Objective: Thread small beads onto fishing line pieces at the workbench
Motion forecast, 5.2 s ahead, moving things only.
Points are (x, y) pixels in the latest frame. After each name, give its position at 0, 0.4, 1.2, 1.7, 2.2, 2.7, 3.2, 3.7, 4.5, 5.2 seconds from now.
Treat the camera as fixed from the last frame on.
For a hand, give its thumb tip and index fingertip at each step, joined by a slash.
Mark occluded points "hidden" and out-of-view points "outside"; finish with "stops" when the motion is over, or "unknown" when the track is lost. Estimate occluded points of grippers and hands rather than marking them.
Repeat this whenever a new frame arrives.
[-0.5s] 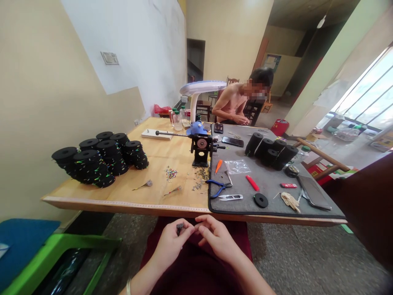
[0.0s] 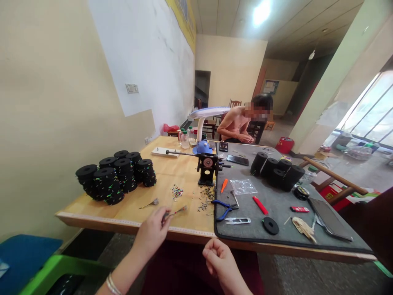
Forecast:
bundle of gray beads on thin wire loops: (166, 216) (168, 203) stops
left hand: (171, 217)/(173, 215) (164, 207)/(171, 197) (207, 213)/(209, 217) (203, 256)/(199, 259) stops
right hand: (201, 248)/(207, 255) (211, 242)/(212, 250) (216, 246)/(217, 253) (202, 262)/(205, 272) (198, 263)/(202, 273) (199, 261)/(202, 270) stops

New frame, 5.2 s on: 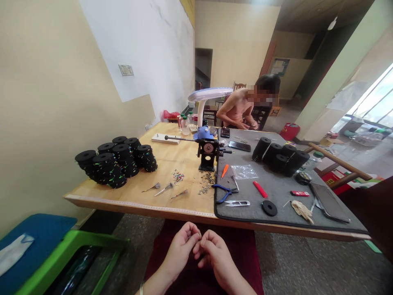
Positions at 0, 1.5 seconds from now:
left hand: (201, 232)/(198, 236) (197, 239)/(202, 234)

